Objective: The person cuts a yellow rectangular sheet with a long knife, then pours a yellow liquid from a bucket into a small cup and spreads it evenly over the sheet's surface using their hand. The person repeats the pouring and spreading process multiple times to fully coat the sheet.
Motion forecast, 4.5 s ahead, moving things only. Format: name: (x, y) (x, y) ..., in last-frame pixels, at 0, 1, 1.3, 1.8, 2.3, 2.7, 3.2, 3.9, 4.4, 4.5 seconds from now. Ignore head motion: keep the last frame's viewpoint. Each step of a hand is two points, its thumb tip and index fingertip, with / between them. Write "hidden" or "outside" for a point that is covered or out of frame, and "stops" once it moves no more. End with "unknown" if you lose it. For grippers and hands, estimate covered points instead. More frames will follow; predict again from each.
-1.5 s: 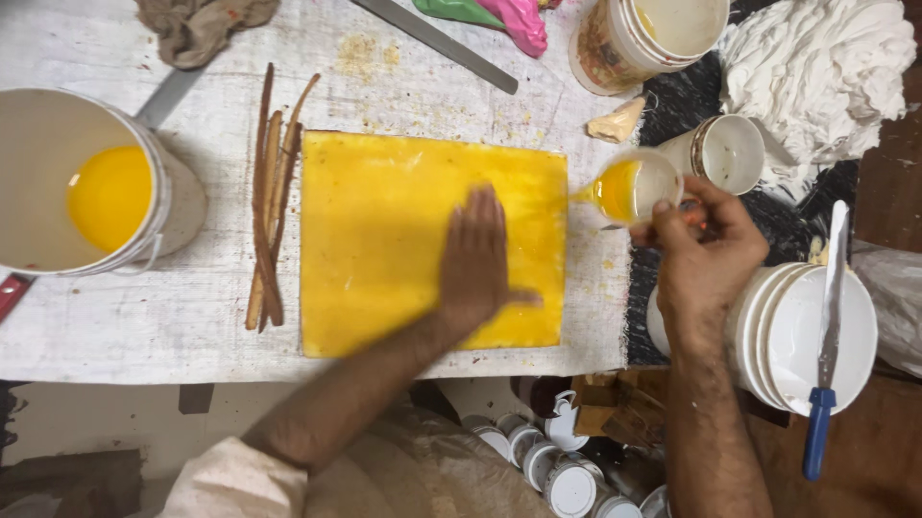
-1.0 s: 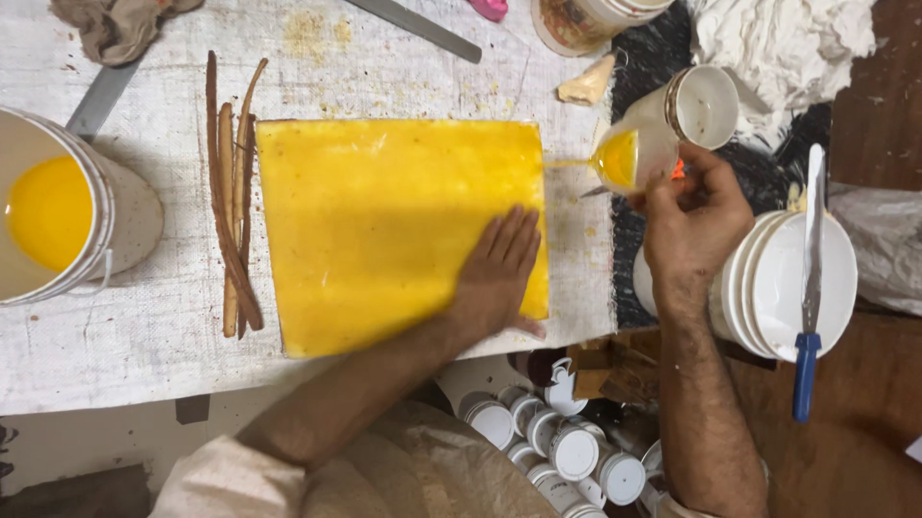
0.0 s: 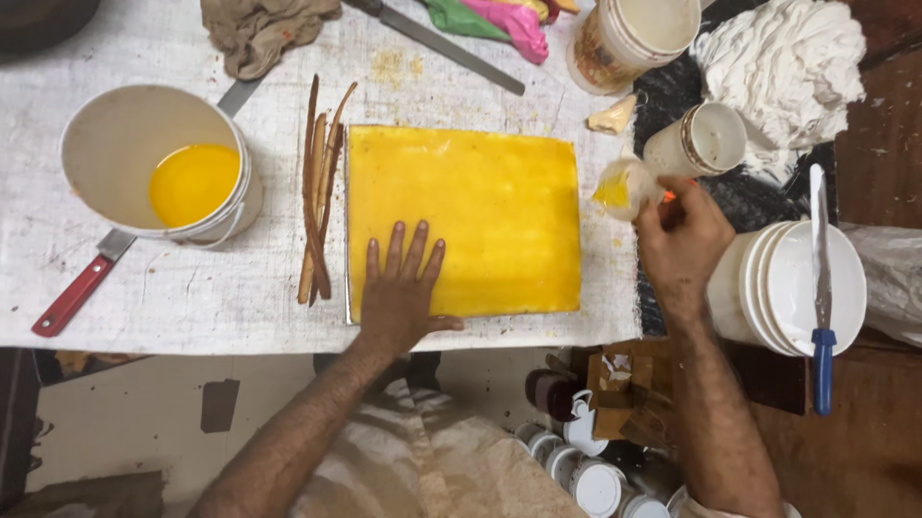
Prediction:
small clear plastic cup: (625, 189) (531, 289) (552, 262) (471, 191) (463, 203) (458, 210) (511, 237) (519, 225) (607, 172) (621, 208)
white handled bucket of yellow liquid: (166, 165) (210, 166) (279, 158) (424, 172) (466, 185) (450, 182) (304, 147) (208, 162) stops
left hand: (464, 329)/(442, 241) (218, 237)/(146, 213) (271, 250)/(181, 205) (406, 262)/(350, 187) (458, 279)/(434, 205) (444, 271)/(414, 198) (295, 231)/(222, 183) (437, 298)/(369, 236) (498, 270)/(452, 181) (522, 338)/(492, 242)
right hand: (649, 199)/(663, 179) (544, 312)/(550, 302) (570, 273)/(581, 258) (485, 212)/(496, 190) (461, 179)/(466, 163) (480, 195)/(474, 185) (548, 235)/(543, 216) (548, 229)/(554, 205) (636, 184)/(644, 162) (648, 222)/(655, 195)

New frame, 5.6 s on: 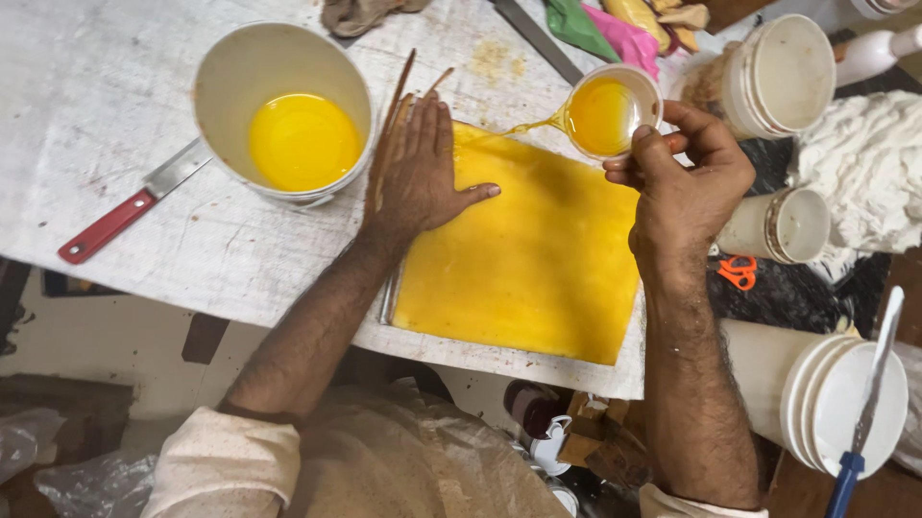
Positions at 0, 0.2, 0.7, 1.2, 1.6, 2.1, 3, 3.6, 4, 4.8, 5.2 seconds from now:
small clear plastic cup: (611, 112) (665, 134) (737, 217) (670, 165) (735, 219) (696, 348) (627, 334) (643, 354) (540, 322) (528, 269) (533, 271)
white handled bucket of yellow liquid: (288, 114) (288, 114) (288, 114) (288, 114) (288, 114) (288, 114) (288, 114) (288, 114) (289, 119) (558, 178) (602, 186)
left hand: (497, 190)/(441, 103) (531, 219)/(482, 125) (567, 355)/(572, 255) (508, 225)/(446, 126) (599, 334)/(607, 233) (463, 358)/(440, 265) (494, 366)/(450, 270) (509, 344)/(502, 280) (301, 166)/(240, 135) (476, 267)/(466, 167) (504, 269)/(507, 172)
right hand: (645, 126)/(657, 107) (693, 152)/(706, 133) (763, 236)/(779, 218) (703, 181)/(717, 163) (759, 241)/(777, 225) (722, 370)/(741, 357) (649, 358)/(669, 341) (659, 380)/(673, 369) (564, 337)/(574, 317) (552, 290)/(558, 269) (557, 289)/(563, 269)

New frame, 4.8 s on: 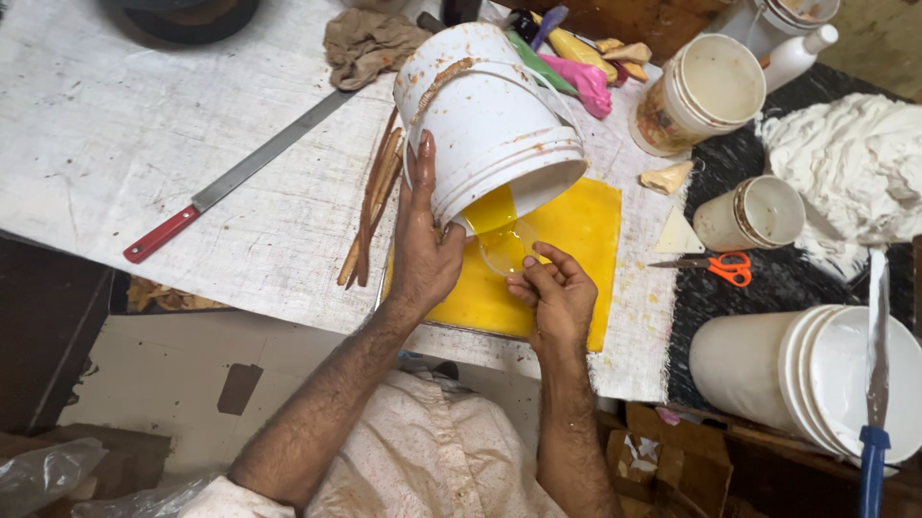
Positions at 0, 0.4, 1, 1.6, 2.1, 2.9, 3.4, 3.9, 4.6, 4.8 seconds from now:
small clear plastic cup: (507, 248) (514, 251) (516, 251) (517, 252) (515, 269) (564, 180) (626, 65) (563, 228) (515, 217) (512, 152)
white handled bucket of yellow liquid: (487, 127) (516, 126) (520, 126) (525, 128) (546, 139) (474, 183) (460, 181) (314, 134) (292, 126) (292, 126)
left hand: (450, 227)/(427, 137) (472, 225)/(455, 134) (482, 222)/(461, 140) (484, 222)/(467, 144) (484, 228)/(490, 163) (465, 238)/(413, 174) (450, 233)/(405, 173) (313, 184)/(264, 150) (460, 302)/(408, 229) (463, 271)/(416, 201)
right hand: (529, 261)/(534, 246) (535, 263)/(541, 248) (537, 262)/(543, 246) (537, 263)/(543, 246) (540, 261)/(545, 249) (595, 193)/(606, 168) (659, 74)/(670, 41) (590, 236)/(598, 213) (541, 226)/(550, 204) (537, 163)/(550, 141)

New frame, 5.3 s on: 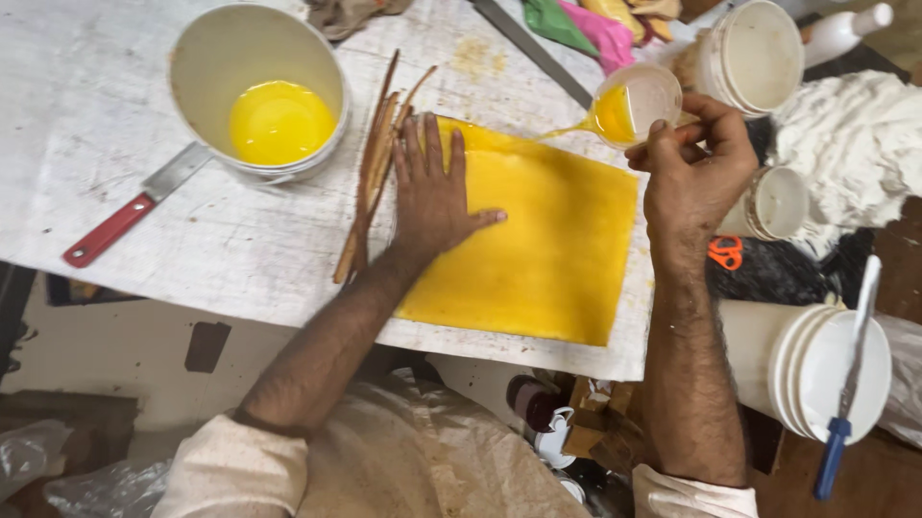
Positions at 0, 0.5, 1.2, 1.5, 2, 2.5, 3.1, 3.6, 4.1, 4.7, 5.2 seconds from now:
small clear plastic cup: (634, 107) (687, 244) (642, 176) (667, 269) (488, 296) (605, 324) (564, 304) (550, 295) (562, 287) (566, 279) (560, 276)
white handled bucket of yellow liquid: (262, 94) (262, 94) (262, 94) (259, 97) (321, 131) (463, 181) (603, 220) (605, 216) (625, 211) (634, 206) (641, 202)
left hand: (505, 215)/(454, 129) (506, 323)/(475, 235) (293, 188)/(233, 180) (239, 138)/(198, 119) (290, 191)/(202, 116) (404, 242)/(357, 160) (519, 278)/(519, 200) (520, 279)/(521, 204) (544, 290)/(554, 227) (548, 294)/(572, 242) (544, 301)/(577, 249)
right hand: (658, 124)/(678, 103) (716, 260)/(728, 240) (667, 188)/(683, 171) (688, 284)/(703, 271) (510, 317)/(519, 301) (615, 342)/(625, 335) (586, 320)/(593, 302) (576, 310)/(580, 292) (584, 301)/(589, 285) (587, 295)/(593, 279) (585, 292)/(590, 274)

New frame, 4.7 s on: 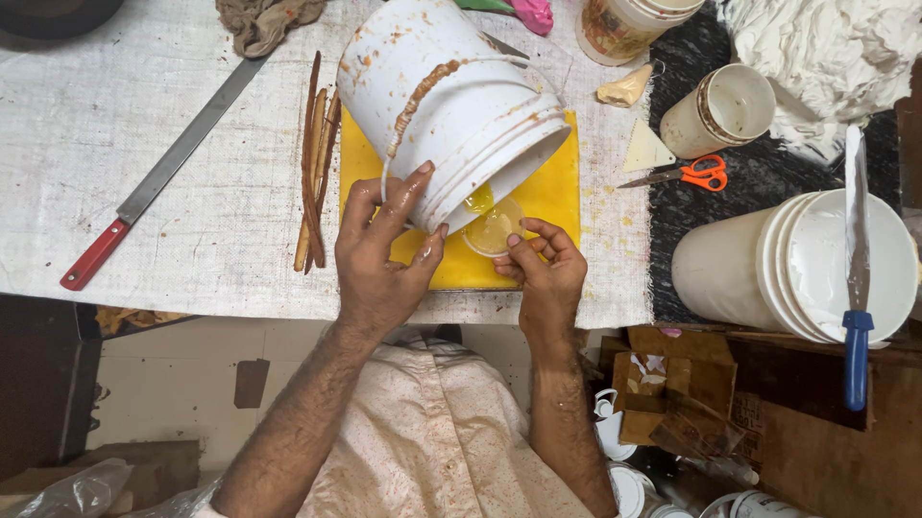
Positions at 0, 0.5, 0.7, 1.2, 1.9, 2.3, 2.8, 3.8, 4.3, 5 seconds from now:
white handled bucket of yellow liquid: (451, 112) (452, 105) (451, 105) (462, 118) (413, 102) (413, 126) (455, 160) (278, 149) (325, 120) (645, 168)
left hand: (442, 230)/(427, 167) (441, 238)/(430, 171) (439, 240)/(434, 177) (442, 240)/(462, 211) (359, 256)/(380, 220) (359, 277)/(363, 253) (396, 307)/(396, 274) (271, 315)/(269, 283) (303, 277)/(288, 260) (518, 271)/(533, 262)
right hand: (514, 238)/(522, 223) (513, 236)/(519, 220) (511, 236)/(519, 219) (514, 223)/(520, 211) (510, 147)/(515, 147) (579, 140)/(563, 141) (668, 181)/(682, 175) (462, 193)/(473, 194) (605, 92)/(559, 88) (653, 257)/(667, 250)

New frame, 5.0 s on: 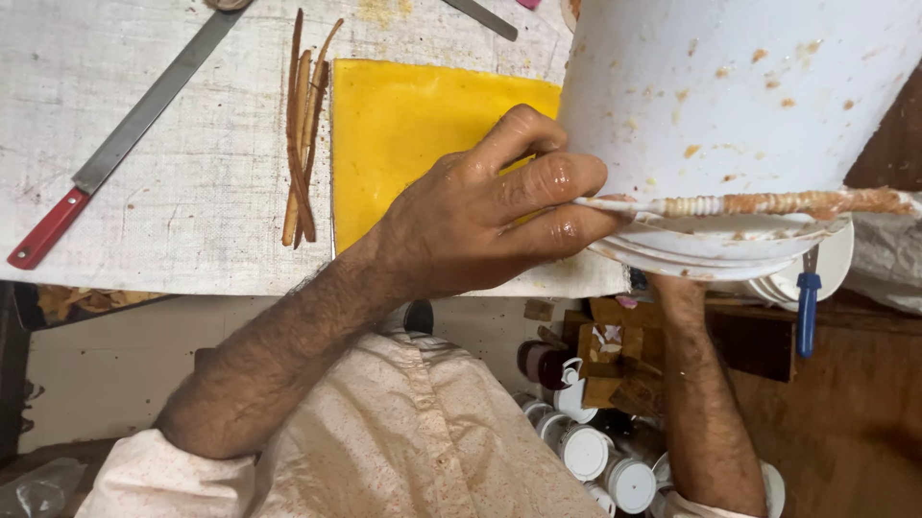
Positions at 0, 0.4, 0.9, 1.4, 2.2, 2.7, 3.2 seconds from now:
white handled bucket of yellow liquid: (728, 122) (723, 138) (700, 138) (654, 140) (715, 131) (683, 22) (612, 14)
left hand: (578, 232)/(603, 220) (579, 250)/(609, 240) (568, 267)/(583, 250) (537, 252)/(560, 249) (566, 246)/(573, 233) (582, 108)/(614, 72) (535, 147)/(554, 110)
right hand: (645, 226)/(655, 219) (614, 227)/(628, 219) (583, 224)/(592, 220) (495, 221)/(510, 217) (567, 246)/(587, 231) (602, 142)/(610, 145) (614, 151)/(625, 157)

